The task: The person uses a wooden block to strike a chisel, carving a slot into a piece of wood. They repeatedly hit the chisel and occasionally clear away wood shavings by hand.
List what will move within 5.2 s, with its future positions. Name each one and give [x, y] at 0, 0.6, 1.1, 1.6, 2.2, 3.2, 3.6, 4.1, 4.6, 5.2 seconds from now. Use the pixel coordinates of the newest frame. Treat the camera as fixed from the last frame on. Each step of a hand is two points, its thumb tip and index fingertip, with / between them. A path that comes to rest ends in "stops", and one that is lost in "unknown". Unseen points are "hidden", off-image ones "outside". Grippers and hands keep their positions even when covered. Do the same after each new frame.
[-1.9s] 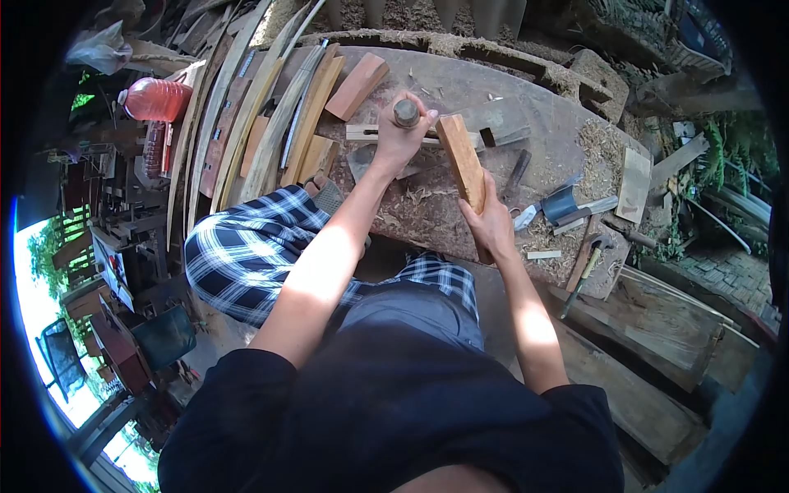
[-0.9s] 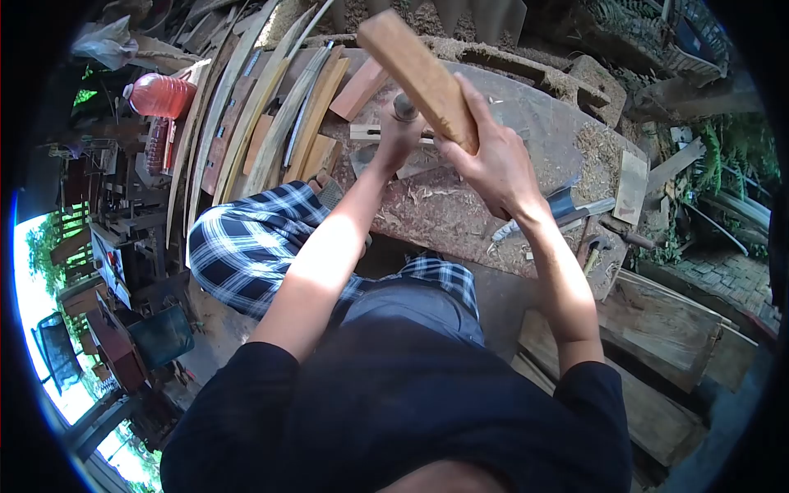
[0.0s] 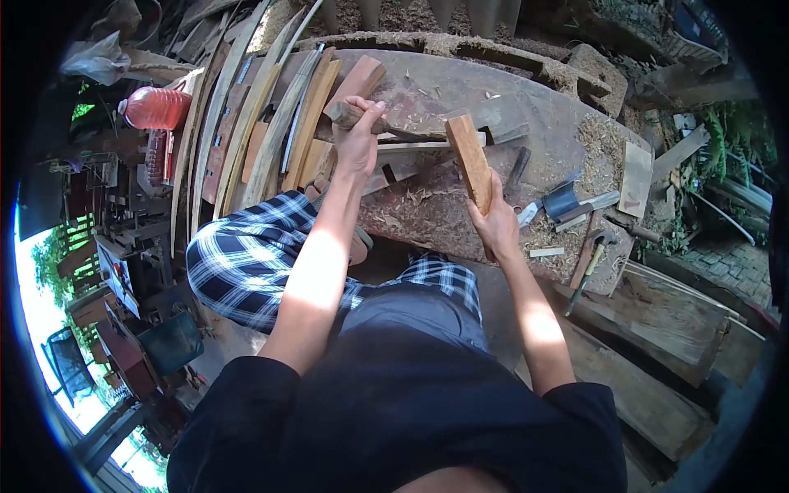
long orange-brown wooden block: [476, 180] [476, 178] [476, 179] [476, 179] [459, 104] [477, 179] [477, 175] [483, 165] [491, 153] [486, 110]
wood-handled chisel: [376, 124] [414, 122] [414, 119] [415, 111] [424, 119] [422, 121] [376, 144] [399, 116] [412, 116] [444, 133]
left hand: [387, 106]/[371, 105] [445, 120]/[433, 117] [445, 119]/[432, 114] [444, 111]/[432, 109] [456, 114]/[457, 102] [447, 119]/[436, 119] [369, 134]/[351, 132] [428, 119]/[415, 111] [438, 122]/[431, 116] [462, 141]/[464, 125]
right hand: [470, 204]/[496, 169] [469, 203]/[495, 169] [470, 204]/[496, 169] [471, 203]/[495, 169] [458, 160]/[474, 89] [471, 202]/[496, 167] [471, 199]/[494, 166] unknown

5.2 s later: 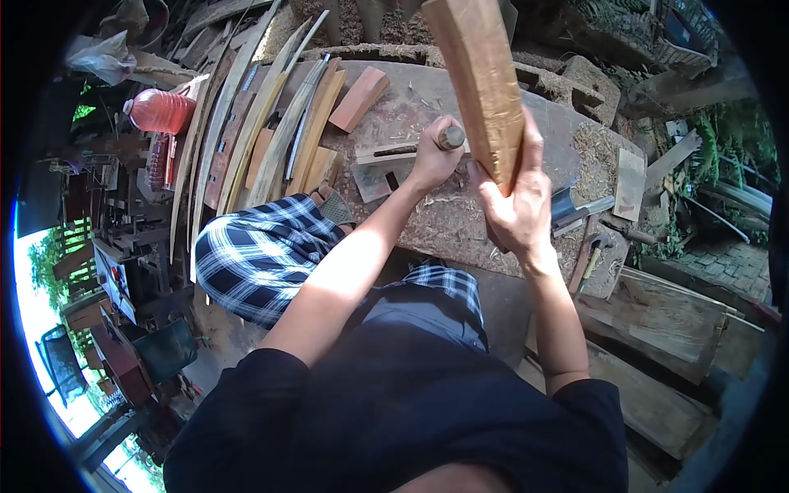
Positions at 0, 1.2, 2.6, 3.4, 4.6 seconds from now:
long orange-brown wooden block: [493, 113] [477, 193] [459, 125] [474, 190] [478, 188]
wood-handled chisel: [448, 141] [403, 125] [427, 134] [399, 127] [418, 121]
pale slotted wood piece: [412, 150] [421, 144] [401, 134] [427, 145] [417, 134]
left hand: [465, 148]/[467, 133] [424, 120]/[410, 110] [453, 128]/[456, 118] [419, 115]/[405, 113] [441, 107]/[430, 110]
right hand: [475, 166]/[524, 102] [471, 217]/[495, 187] [465, 168]/[475, 107] [469, 213]/[491, 184] [472, 209]/[491, 183]

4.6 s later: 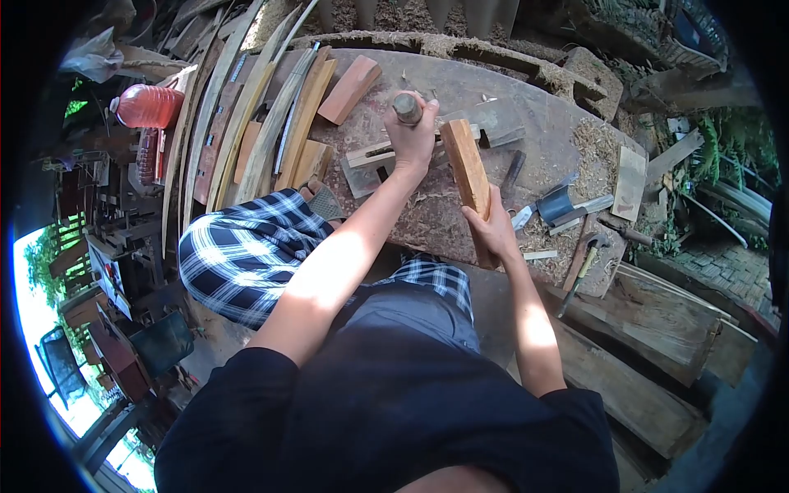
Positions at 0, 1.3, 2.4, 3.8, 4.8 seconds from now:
long orange-brown wooden block: [472, 186] [508, 122] [476, 187] [488, 136] [463, 129]
wood-handled chisel: [409, 117] [454, 137] [396, 117] [419, 121] [419, 120]
left hand: [434, 102]/[422, 105] [471, 135]/[467, 124] [426, 108]/[414, 110] [446, 120]/[441, 114] [442, 122]/[439, 116]
right hand: [465, 208]/[486, 181] [484, 172]/[523, 126] [467, 210]/[491, 196] [470, 169]/[498, 147] [451, 163]/[476, 143]

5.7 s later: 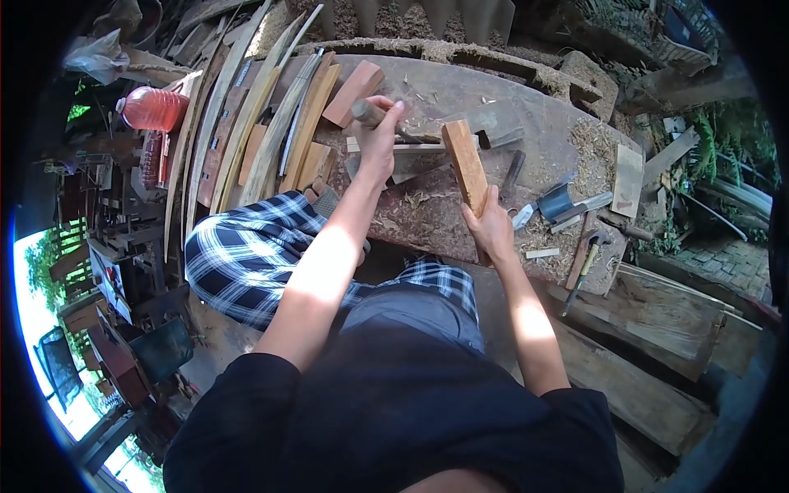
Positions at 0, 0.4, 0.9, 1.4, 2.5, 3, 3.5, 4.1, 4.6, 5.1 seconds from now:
long orange-brown wooden block: [471, 184] [470, 184] [464, 133] [472, 189] [475, 191] [484, 119] [451, 112] [466, 188] [463, 113] [474, 175]
wood-handled chisel: [385, 124] [409, 119] [434, 134] [379, 121] [389, 114] [393, 106] [390, 118] [381, 122] [403, 126] [385, 122]
pale slotted wood piece: [414, 144] [389, 133] [389, 133] [408, 138] [417, 132] [418, 139] stops
left hand: [402, 105]/[391, 101] [436, 111]/[428, 107] [463, 132]/[462, 125] [386, 97]/[378, 97] [410, 95]/[400, 91] [419, 96]/[413, 96] [412, 107]/[409, 107] [401, 99]/[398, 103] [424, 114]/[420, 115] [400, 102]/[396, 111]
right hand: [465, 206]/[490, 192] [463, 206]/[487, 198] [459, 173]/[487, 143] [462, 207]/[486, 200] [468, 216]/[491, 203] [468, 151]/[495, 128] [440, 142]/[468, 122] [460, 209]/[483, 201] [450, 150]/[480, 122] [463, 194]/[486, 185]

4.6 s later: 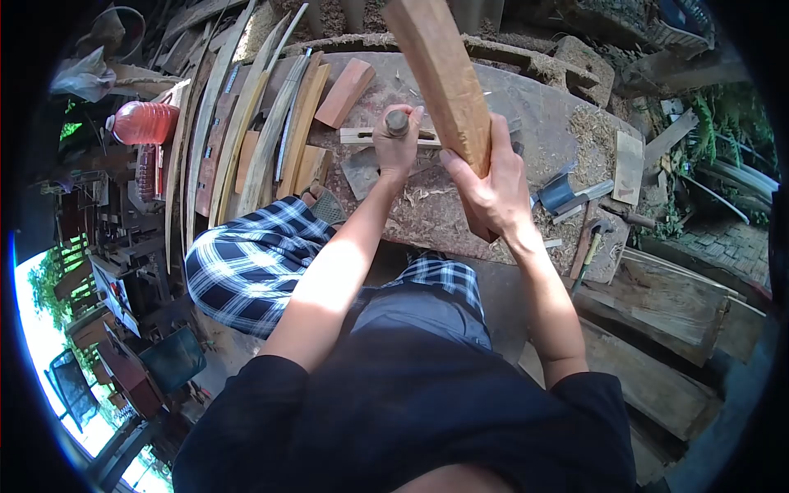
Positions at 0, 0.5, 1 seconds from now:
long orange-brown wooden block: [459, 113] [472, 172] [472, 184]
wood-handled chisel: [397, 126] [379, 123] [394, 121]
left hand: [419, 112]/[414, 113] [393, 101]/[389, 111] [423, 113]/[413, 122]
right hand: [446, 154]/[477, 122] [462, 192]/[485, 181] [464, 205]/[485, 196]

